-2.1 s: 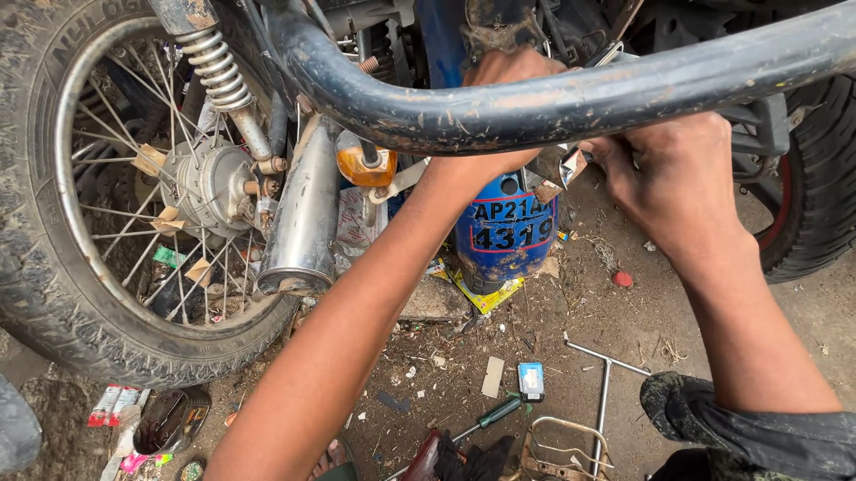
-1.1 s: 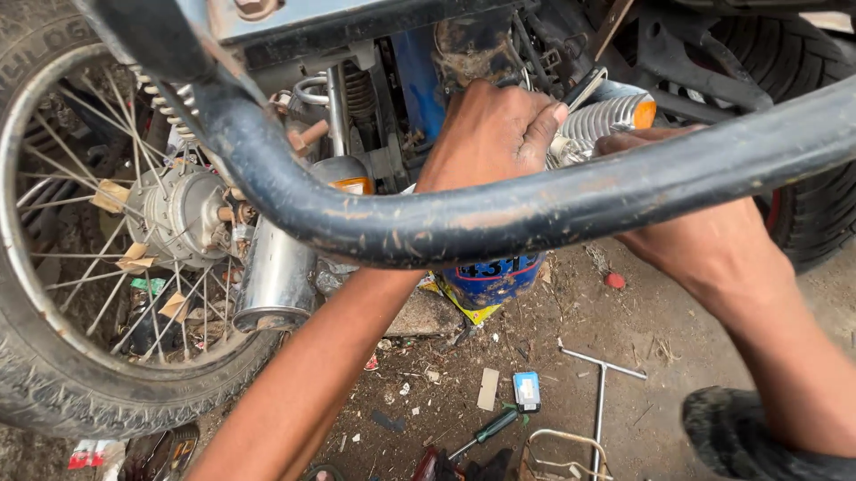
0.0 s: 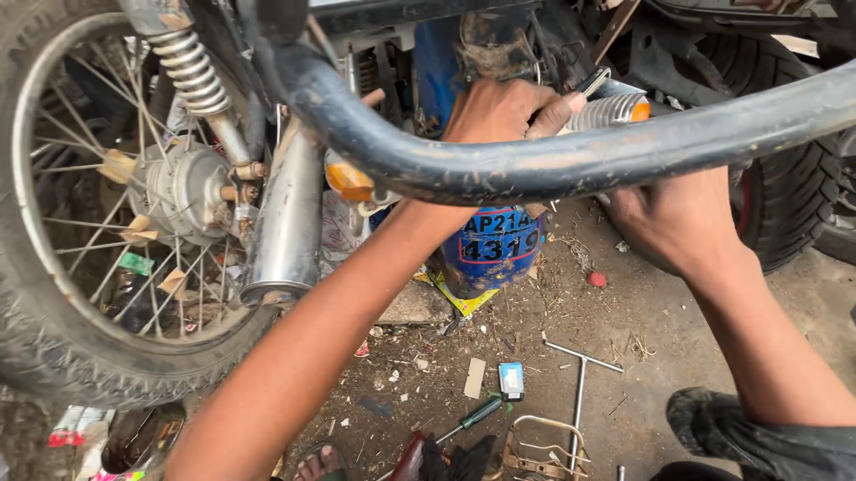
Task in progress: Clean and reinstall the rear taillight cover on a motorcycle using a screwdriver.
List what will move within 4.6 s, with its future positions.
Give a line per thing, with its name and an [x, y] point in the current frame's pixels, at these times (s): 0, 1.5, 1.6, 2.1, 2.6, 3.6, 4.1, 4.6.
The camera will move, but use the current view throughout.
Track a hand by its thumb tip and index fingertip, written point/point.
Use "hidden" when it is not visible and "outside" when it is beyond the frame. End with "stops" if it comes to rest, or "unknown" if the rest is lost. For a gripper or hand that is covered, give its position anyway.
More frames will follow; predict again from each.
ribbed chrome taillight reflector housing: [591, 120] [570, 111] [575, 111] [561, 165] [562, 161] [562, 162] [580, 155] [574, 152]
left hand: [580, 98]/[549, 132] [540, 116]/[525, 113] [545, 117]/[530, 117] [558, 125]/[539, 106] [562, 120]/[546, 101] [584, 155]/[554, 120] [542, 152]/[536, 120] [549, 170]/[557, 115]
right hand: [605, 169]/[616, 163] [592, 141]/[613, 137] [588, 151]/[590, 157] [577, 152]/[571, 166] [584, 169]/[593, 144] [597, 169]/[620, 167] [579, 179]/[621, 70] [572, 171]/[605, 106]

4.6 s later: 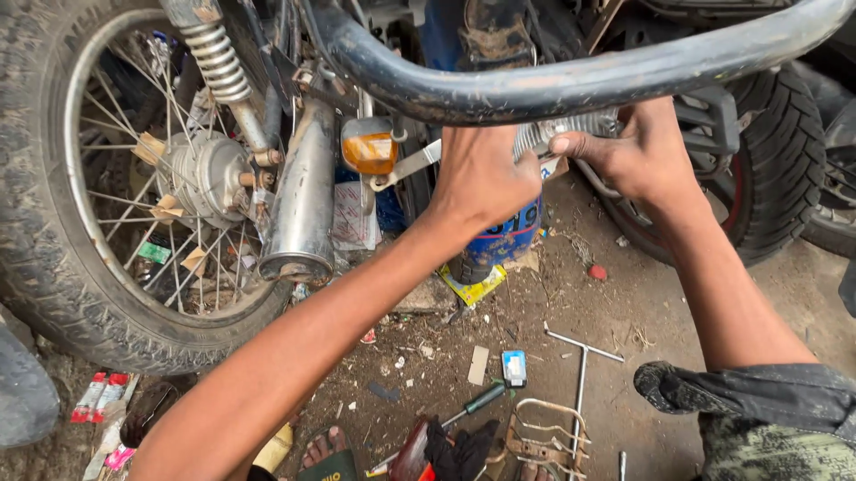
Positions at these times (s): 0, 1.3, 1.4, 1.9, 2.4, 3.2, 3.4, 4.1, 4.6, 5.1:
ribbed chrome taillight reflector housing: [551, 135] [580, 128] [577, 129] [546, 133] [548, 134] [549, 127] [552, 127] [546, 128] [550, 130] [546, 139]
left hand: [529, 151]/[534, 103] [541, 149]/[566, 112] [539, 151]/[563, 112] [553, 163]/[557, 97] [558, 168]/[531, 112] [583, 182]/[545, 89] [590, 178]/[555, 94] [587, 182]/[552, 97] [580, 192]/[545, 97] [574, 183]/[552, 112]
right hand: [550, 152]/[576, 95] [547, 156]/[587, 94] [549, 152]/[608, 89] [560, 139]/[567, 110] [573, 134]/[584, 113] [580, 130]/[582, 120] [580, 128]/[582, 115] [573, 129]/[581, 125] [562, 137]/[572, 135] [561, 138]/[572, 128]

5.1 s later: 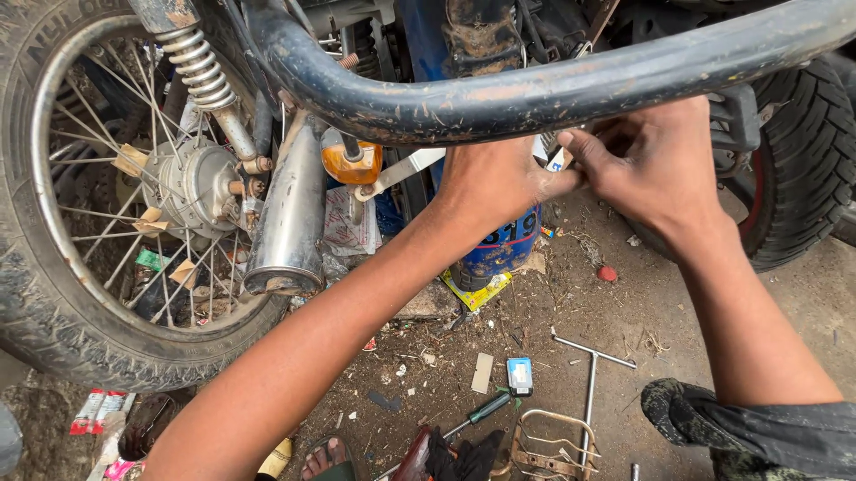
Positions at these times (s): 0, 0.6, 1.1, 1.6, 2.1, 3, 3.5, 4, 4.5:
ribbed chrome taillight reflector housing: [551, 142] [550, 143] [547, 141] [575, 90] [568, 99] [573, 98] [573, 100] [590, 97] [589, 95]
left hand: [584, 188]/[557, 111] [590, 185]/[563, 109] [580, 189]/[549, 109] [584, 204]/[546, 94] [567, 194]/[519, 75] [574, 191]/[520, 67] [572, 197]/[520, 77] [571, 194]/[558, 95] [555, 181]/[549, 91]
right hand: [568, 140]/[580, 129] [575, 138]/[587, 123] [559, 146]/[591, 139] [580, 146]/[580, 126] [578, 157]/[583, 124] [587, 159]/[579, 135] [587, 163]/[593, 138] [586, 146]/[600, 137] [583, 150]/[595, 141]

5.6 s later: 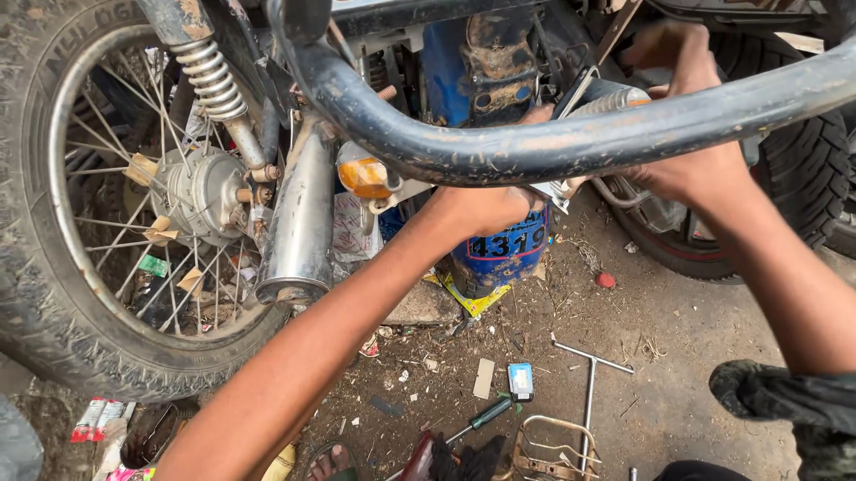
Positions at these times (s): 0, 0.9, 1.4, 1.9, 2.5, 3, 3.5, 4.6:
ribbed chrome taillight reflector housing: [591, 110] [585, 127] [594, 143] [615, 126] [602, 133] [628, 135] [595, 132] [584, 125]
small clear glass bulb: hidden hidden hidden hidden hidden hidden [597, 147] [621, 126]
left hand: [568, 186]/[549, 107] [560, 183]/[554, 116] [582, 186]/[576, 113] [594, 157]/[599, 138] [547, 139]/[551, 137] [625, 168]/[641, 129] [619, 151]/[582, 141] [578, 162]/[529, 108]
right hand: [585, 137]/[648, 82] [578, 148]/[588, 67] [581, 171]/[615, 73] [614, 144]/[626, 83] [633, 140]/[656, 73] [645, 135]/[649, 65] [641, 144]/[661, 73] [620, 151]/[644, 114]

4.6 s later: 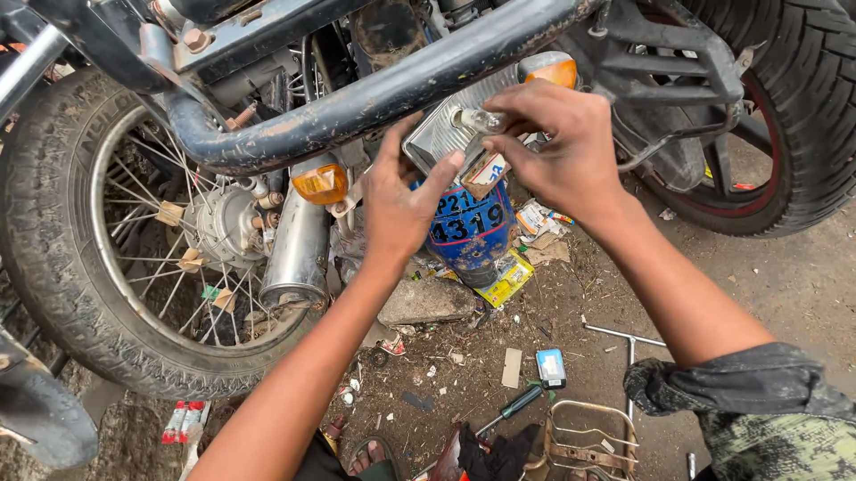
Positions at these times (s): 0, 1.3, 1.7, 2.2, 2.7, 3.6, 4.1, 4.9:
ribbed chrome taillight reflector housing: [455, 126] [515, 42] [523, 47] [525, 61] [487, 43] [479, 45] [482, 49] [440, 145]
small clear glass bulb: [479, 120] hidden [546, 26] outside outside [524, 3] [509, 21] [465, 118]
left hand: [456, 157]/[420, 118] [522, 149]/[496, 107] [511, 93]/[504, 65] [497, 92]/[497, 68] [479, 92]/[484, 71] [470, 107]/[464, 91] [467, 109]/[466, 92] [455, 145]/[436, 121]
right hand: [488, 141]/[491, 107] [547, 70]/[550, 54] [553, 26]/[552, 24] outside outside/[573, 2] outside [527, 13]/[530, 22] [476, 117]/[479, 107]

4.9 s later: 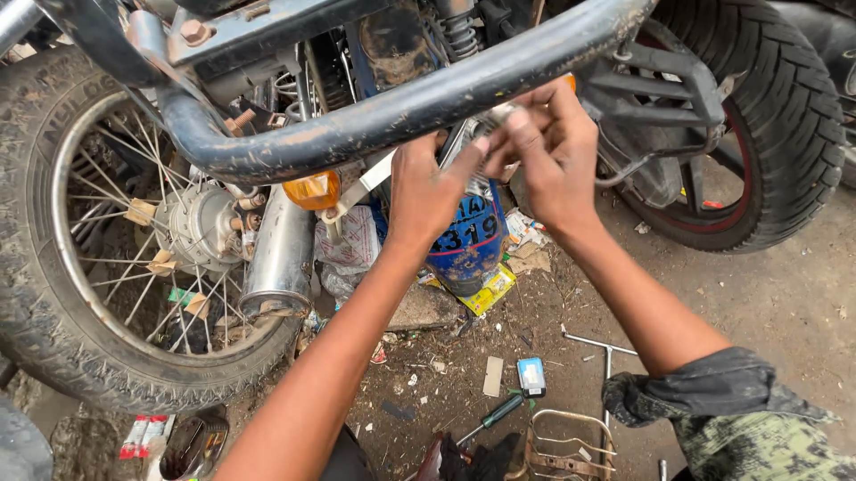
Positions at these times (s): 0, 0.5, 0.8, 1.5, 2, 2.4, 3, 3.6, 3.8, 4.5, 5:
ribbed chrome taillight reflector housing: [468, 142] [488, 136] [491, 131] [482, 147] [484, 163] [517, 103] [516, 96] [506, 119] [507, 123] [499, 118] [502, 117]
small clear glass bulb: [500, 115] [515, 142] [508, 142] [500, 141] [506, 149] hidden hidden hidden hidden hidden hidden
left hand: [484, 143]/[462, 117] [464, 155]/[460, 112] [476, 156]/[466, 109] [478, 173]/[473, 116] [474, 174]/[472, 132] [492, 164]/[476, 107] [485, 169]/[484, 108] [503, 185]/[490, 111] [506, 187]/[495, 112] [506, 182]/[497, 127] [514, 185]/[483, 105]
right hand: [513, 114]/[514, 105] [504, 145]/[525, 133] [496, 157]/[518, 132] [490, 163]/[514, 135] [501, 166]/[510, 142] [511, 172]/[518, 165] [504, 162]/[519, 161] [506, 152]/[551, 161] [505, 153]/[541, 149] [498, 145]/[524, 129] [495, 123]/[515, 130]

